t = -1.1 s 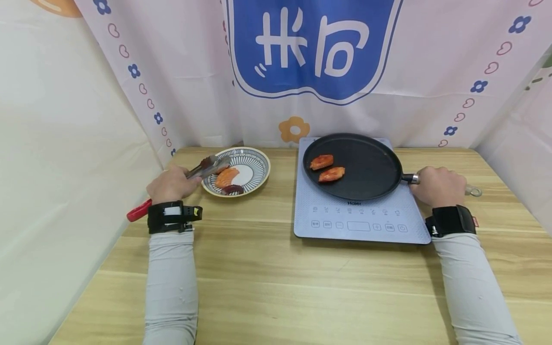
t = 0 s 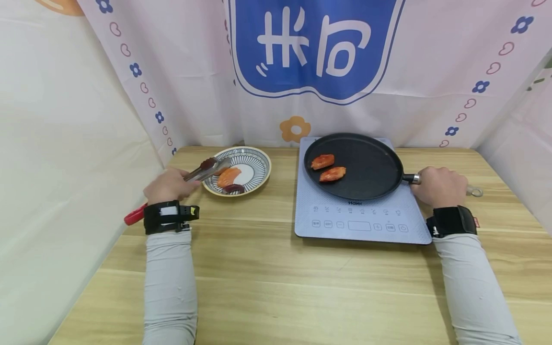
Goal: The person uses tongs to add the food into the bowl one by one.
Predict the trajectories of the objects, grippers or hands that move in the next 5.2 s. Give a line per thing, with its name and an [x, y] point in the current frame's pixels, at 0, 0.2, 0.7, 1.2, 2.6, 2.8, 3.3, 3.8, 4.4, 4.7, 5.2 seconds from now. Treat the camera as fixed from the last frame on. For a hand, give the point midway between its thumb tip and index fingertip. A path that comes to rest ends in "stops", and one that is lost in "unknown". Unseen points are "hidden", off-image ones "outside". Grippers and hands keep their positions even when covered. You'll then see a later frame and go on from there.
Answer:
metal tongs with red handle: [189, 178] [190, 178] [181, 181] [183, 181] [201, 175] [202, 175] [203, 174] [203, 172] [206, 170] [207, 168] [210, 166]
round dark red meat piece: [219, 168] [219, 168] [219, 168] [219, 168] [231, 159] [232, 159] [234, 157] [235, 155] [242, 150] [244, 148] [248, 147]
left hand: [190, 183] [191, 182] [183, 182] [185, 184] [204, 173] [205, 172] [206, 171] [207, 167] [209, 164] [211, 163] [214, 161]

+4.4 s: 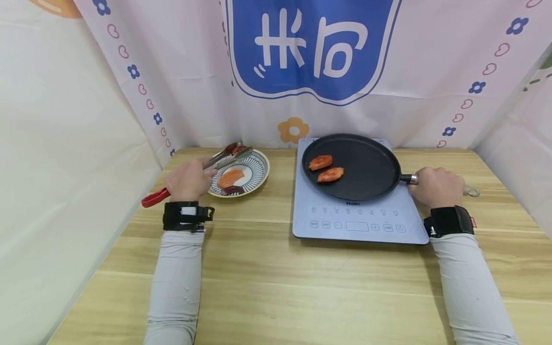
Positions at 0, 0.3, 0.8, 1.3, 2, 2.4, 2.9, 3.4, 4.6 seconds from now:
metal tongs with red handle: [204, 171] [205, 169] [209, 167] [212, 165] [216, 163] [219, 162] [226, 163] [235, 164] [252, 167]
round dark red meat piece: [240, 150] [242, 149] [246, 148] [252, 145] [259, 144] [262, 144] [271, 145] [280, 147] [299, 154]
left hand: [207, 165] [209, 164] [213, 162] [216, 161] [222, 159] [224, 158] [233, 159] [241, 160] [258, 165]

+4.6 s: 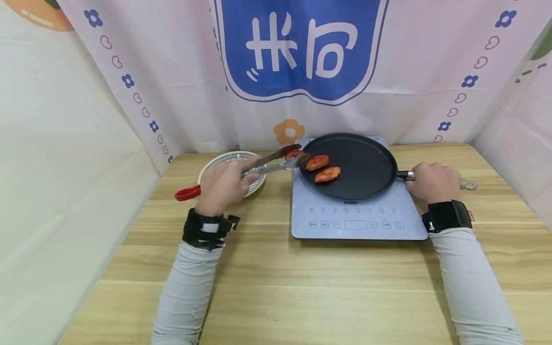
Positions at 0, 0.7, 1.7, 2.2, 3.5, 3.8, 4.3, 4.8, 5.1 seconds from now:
metal tongs with red handle: [248, 170] [258, 174] [271, 179] [280, 185] [294, 192] [295, 193] [293, 192] [288, 188] [283, 185]
round dark red meat piece: [294, 155] [308, 161] [324, 169] [334, 175] [345, 181] stops
left hand: [254, 168] [266, 172] [280, 178] [289, 182] [301, 189] [300, 189] [299, 188] [294, 185] [290, 182]

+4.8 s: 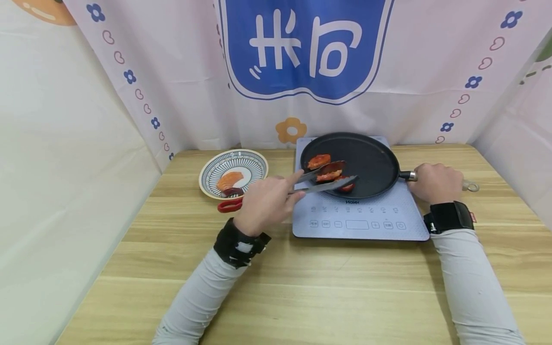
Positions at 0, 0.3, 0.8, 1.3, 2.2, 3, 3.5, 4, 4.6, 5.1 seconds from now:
metal tongs with red handle: [290, 187] [285, 184] [267, 176] [242, 169] [211, 172] [198, 176] [190, 181] [185, 184] [183, 186] [183, 189]
left hand: [296, 184] [292, 181] [275, 173] [249, 164] [221, 166] [210, 172] [201, 177] [195, 179] [192, 186] [193, 188]

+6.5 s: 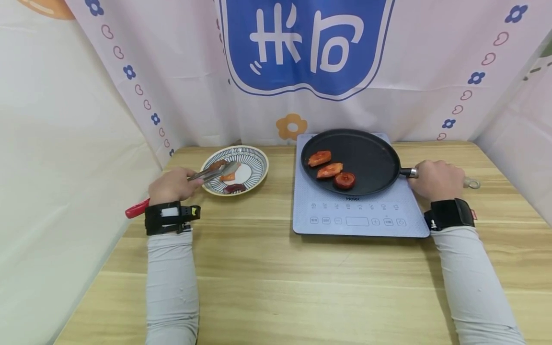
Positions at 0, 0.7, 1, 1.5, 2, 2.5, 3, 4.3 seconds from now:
orange salmon slice: [227, 173] [229, 170] [230, 170] [231, 171] [233, 172] [234, 173] [236, 172] [243, 169]
left hand: [194, 179] [197, 191] [197, 189] [201, 190] [198, 182] [197, 181] [196, 179] [200, 177]

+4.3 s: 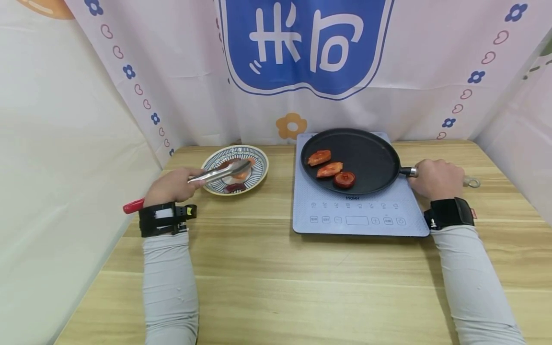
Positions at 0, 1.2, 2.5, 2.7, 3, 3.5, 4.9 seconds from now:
metal tongs with red handle: [193, 180] [198, 175] [202, 173] [203, 173] [205, 171] [206, 171] [216, 168]
orange salmon slice: [243, 169] [250, 162] [255, 160] [257, 158] [260, 158] [262, 156] [270, 154]
left hand: [200, 177] [204, 172] [208, 170] [209, 169] [210, 169] [212, 169] [220, 165]

